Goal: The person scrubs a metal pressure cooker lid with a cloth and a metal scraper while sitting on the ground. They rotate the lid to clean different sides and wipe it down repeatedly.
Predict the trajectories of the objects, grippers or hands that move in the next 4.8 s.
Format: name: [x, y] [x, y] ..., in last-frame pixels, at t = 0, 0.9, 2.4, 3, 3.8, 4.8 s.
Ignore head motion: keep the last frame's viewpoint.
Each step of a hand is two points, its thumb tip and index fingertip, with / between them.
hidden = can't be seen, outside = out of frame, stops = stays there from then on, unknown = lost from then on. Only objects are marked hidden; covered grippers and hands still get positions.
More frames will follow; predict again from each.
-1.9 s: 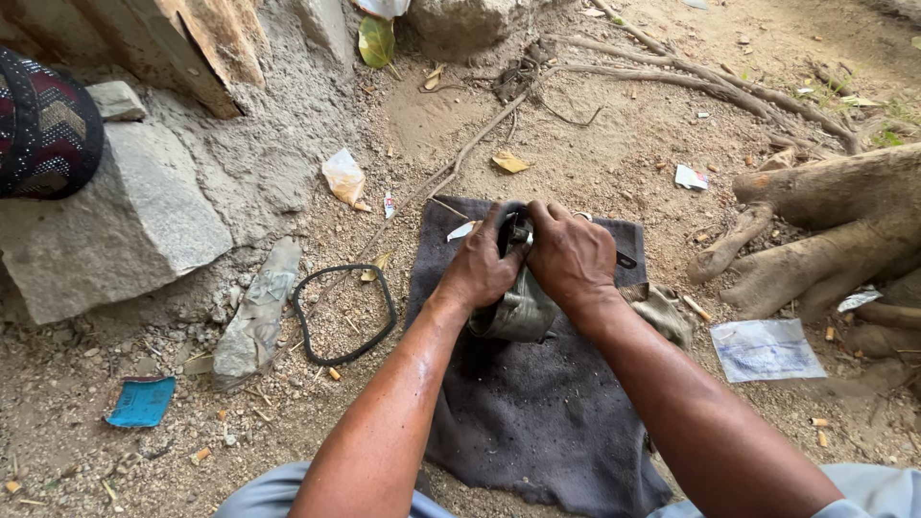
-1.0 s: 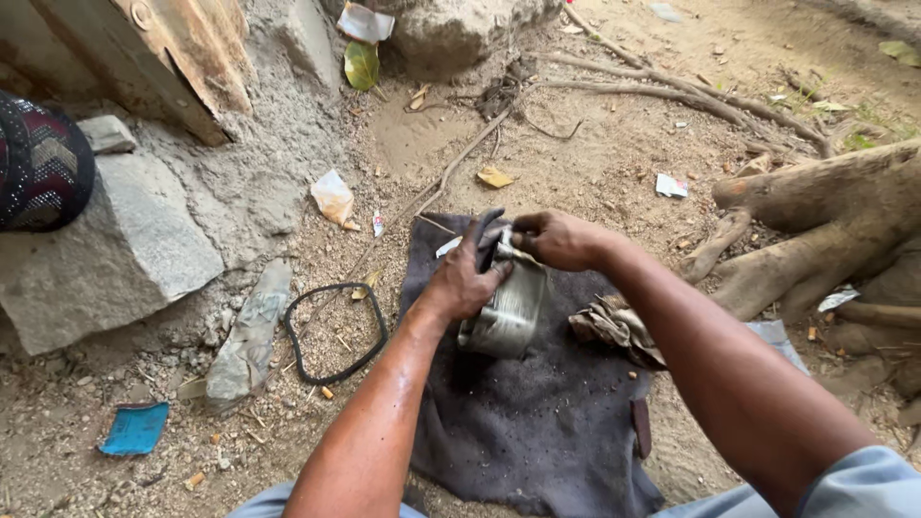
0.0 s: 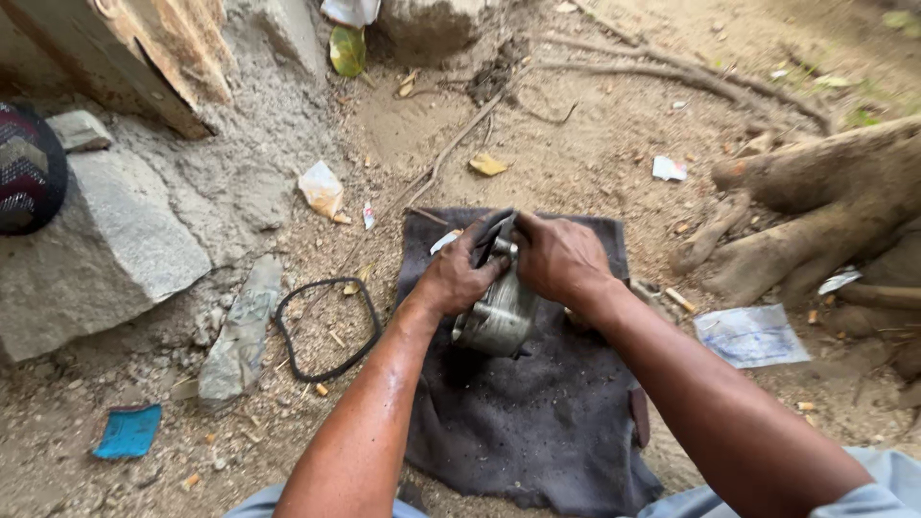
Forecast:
silver metal lid: [501, 302] [499, 299] [518, 297] [505, 309] [517, 274] [512, 285]
dirty beige rag: [643, 299] [643, 299] [596, 277] [532, 266] [653, 272] [615, 317]
flat metal scraper blade: [547, 235] [567, 237] [573, 387] stops
left hand: [506, 262]/[505, 210] [509, 260]/[498, 209] [511, 268]/[485, 230] [494, 251]/[496, 256] [485, 251]/[497, 241] [453, 225]/[467, 247]
right hand: [521, 233]/[520, 235] [514, 229]/[531, 240] [597, 261]/[581, 268] [520, 277]/[529, 253] [643, 252]/[632, 228] [590, 316]/[597, 282]

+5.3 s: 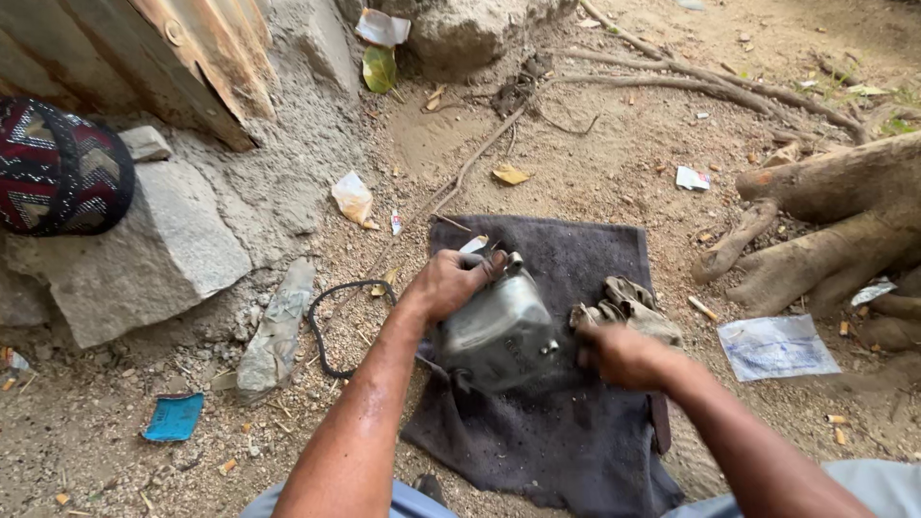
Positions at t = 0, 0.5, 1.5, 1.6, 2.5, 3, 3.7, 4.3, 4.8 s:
flat metal scraper blade: [568, 330] [549, 278] [557, 282] [558, 283] [566, 280] [552, 281] stops
left hand: [502, 260]/[492, 285] [522, 263]/[504, 288] [528, 263]/[509, 293] [528, 265]/[510, 289] [514, 260]/[498, 287] [516, 262]/[501, 284] [516, 266]/[499, 284] [510, 264]/[501, 290] [519, 267]/[503, 295]
right hand: [591, 354]/[577, 342] [560, 286]/[551, 275] [553, 301]/[544, 286] [558, 291]/[551, 275] [578, 286]/[571, 275] [558, 288]/[559, 276] [556, 288]/[552, 276] [555, 289]/[551, 280] [552, 293]/[544, 284]

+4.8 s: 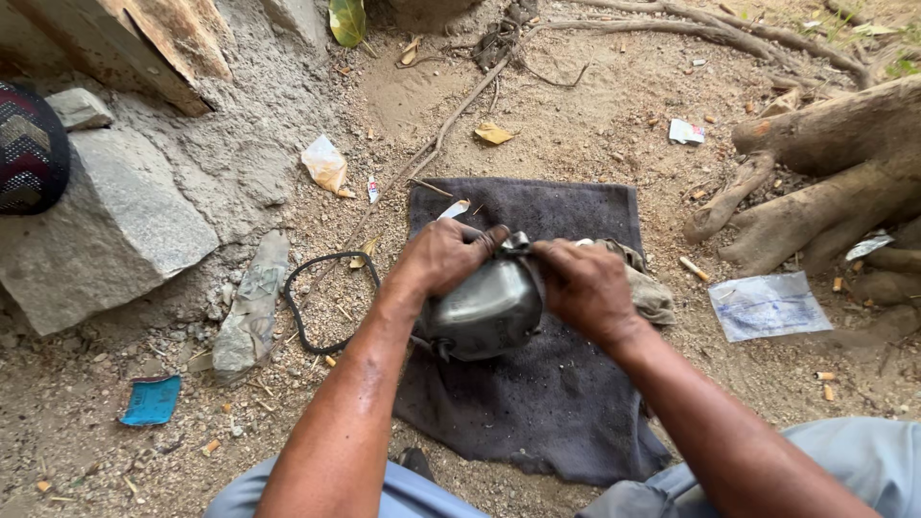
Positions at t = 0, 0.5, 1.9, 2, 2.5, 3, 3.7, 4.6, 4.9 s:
flat metal scraper blade: [530, 250] [535, 248] [529, 249] [527, 246] [525, 262] [519, 275] [515, 271] [519, 264] [529, 262]
right hand: [537, 261]/[528, 252] [542, 259]/[537, 249] [537, 255]/[536, 247] [537, 252]/[532, 244] [529, 267]/[516, 253] [516, 283]/[523, 262] [517, 278]/[523, 268] [519, 263]/[519, 278] [525, 255]/[529, 290]

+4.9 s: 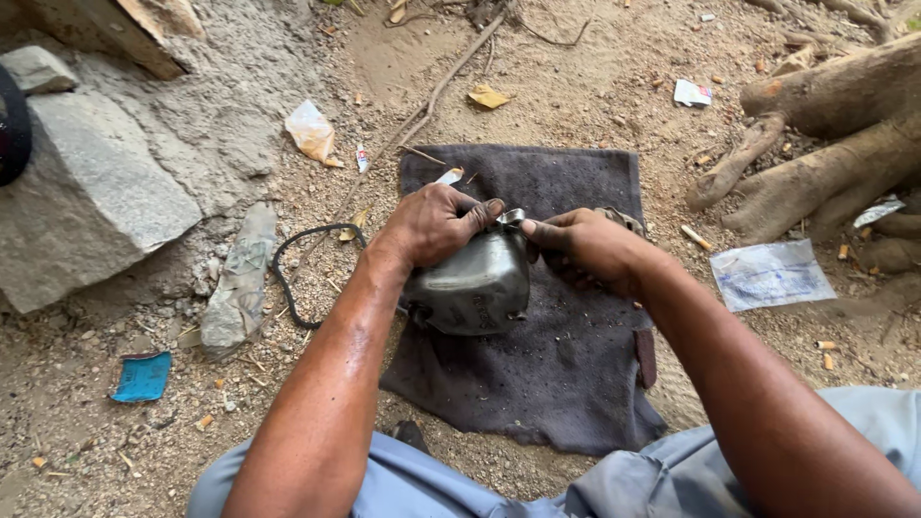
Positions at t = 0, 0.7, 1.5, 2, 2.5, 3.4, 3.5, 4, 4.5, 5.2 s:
silver metal lid: [472, 281] [475, 279] [471, 282] [473, 272] [470, 227] [494, 172] [482, 175] [489, 182] [529, 234] [519, 239]
dirty beige rag: [623, 226] [623, 226] [623, 226] [623, 226] [616, 254] [543, 157] [558, 160] [569, 143] [583, 139] [602, 188]
flat metal scraper blade: [527, 230] [521, 239] [513, 236] [521, 227] [575, 294] stops
left hand: [501, 211]/[484, 231] [495, 203]/[487, 224] [493, 206]/[484, 228] [484, 192]/[474, 217] [435, 143]/[427, 201] [402, 130]/[438, 154] [387, 131]/[427, 142] [409, 131]/[448, 156] [485, 164]/[500, 196] [476, 184]/[473, 216]
right hand: [525, 225]/[530, 262] [518, 230]/[516, 238] [517, 232]/[521, 235] [518, 232]/[522, 226] [638, 252]/[630, 237] [513, 242]/[509, 211] [538, 211]/[536, 196] [559, 186]/[555, 185] [580, 181]/[572, 181] [586, 158]/[577, 153]

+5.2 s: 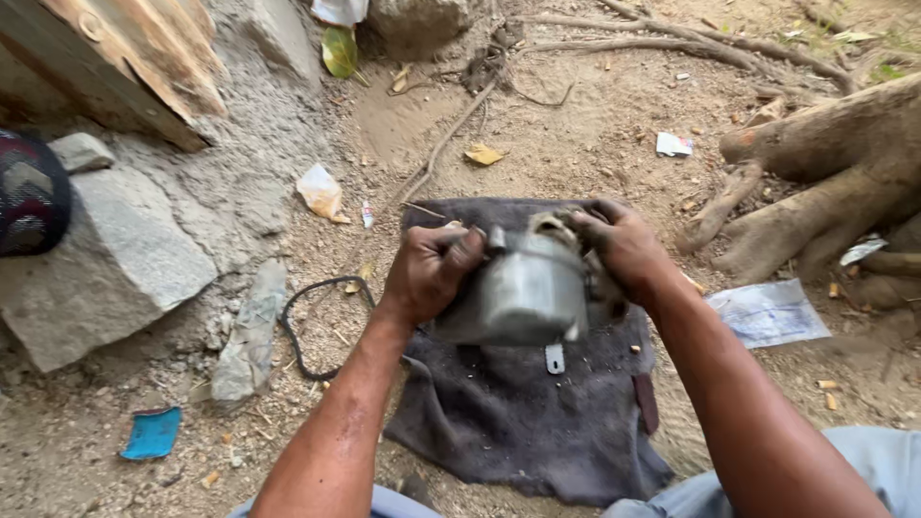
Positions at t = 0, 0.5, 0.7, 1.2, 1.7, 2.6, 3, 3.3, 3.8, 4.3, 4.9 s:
silver metal lid: [515, 292] [485, 262] [480, 280] [497, 305] [498, 318] [493, 306] [484, 314] [486, 316] stops
dirty beige rag: [576, 252] [646, 280] stops
flat metal scraper blade: [554, 357] [561, 327] [574, 323] [542, 244] [537, 277] [522, 273] [516, 270] [511, 268] [526, 279] [521, 280] [543, 290]
left hand: [470, 246]/[471, 272] [407, 191]/[448, 220] [432, 215]/[456, 243] [491, 239]/[489, 268] [512, 255]/[504, 267] [488, 261]/[490, 234] [491, 261]/[499, 233] [488, 259]/[493, 233] stops
right hand: [573, 215]/[567, 210] [551, 329]/[576, 291] [572, 313]/[582, 285] [563, 252]/[549, 233] [551, 287]/[551, 280] [532, 253]/[533, 229] [519, 245]/[522, 232] [513, 246]/[511, 236] [516, 248]/[512, 237] [516, 237]/[517, 229] [514, 249]/[510, 244]

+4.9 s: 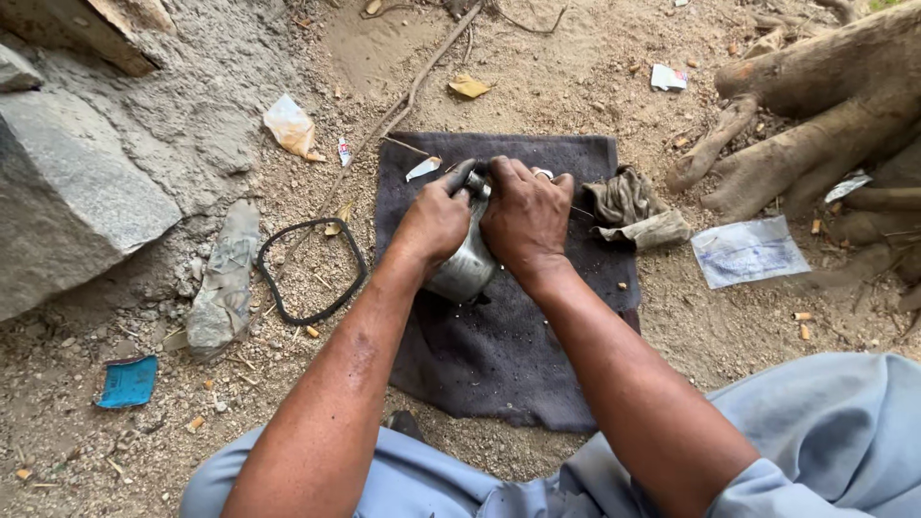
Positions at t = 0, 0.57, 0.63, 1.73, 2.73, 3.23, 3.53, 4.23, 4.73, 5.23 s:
flat metal scraper blade: [537, 193] [526, 185] [526, 183] [536, 200] [537, 197] [535, 197] [535, 198] [533, 199] [475, 197] [528, 204]
left hand: [465, 192]/[470, 165] [460, 185]/[468, 157] [462, 184]/[469, 156] [464, 194]/[470, 160] [462, 194]/[465, 165] [460, 198]/[467, 167] [464, 198]/[471, 164] [454, 197]/[461, 167] stops
right hand: [495, 175]/[491, 170] [496, 169]/[485, 160] [499, 165]/[487, 154] [493, 173]/[493, 171] [499, 173]/[497, 174] [490, 173]/[497, 170] [484, 171]/[491, 164] [482, 175]/[486, 180] [480, 199]/[477, 174] [483, 184]/[487, 180]

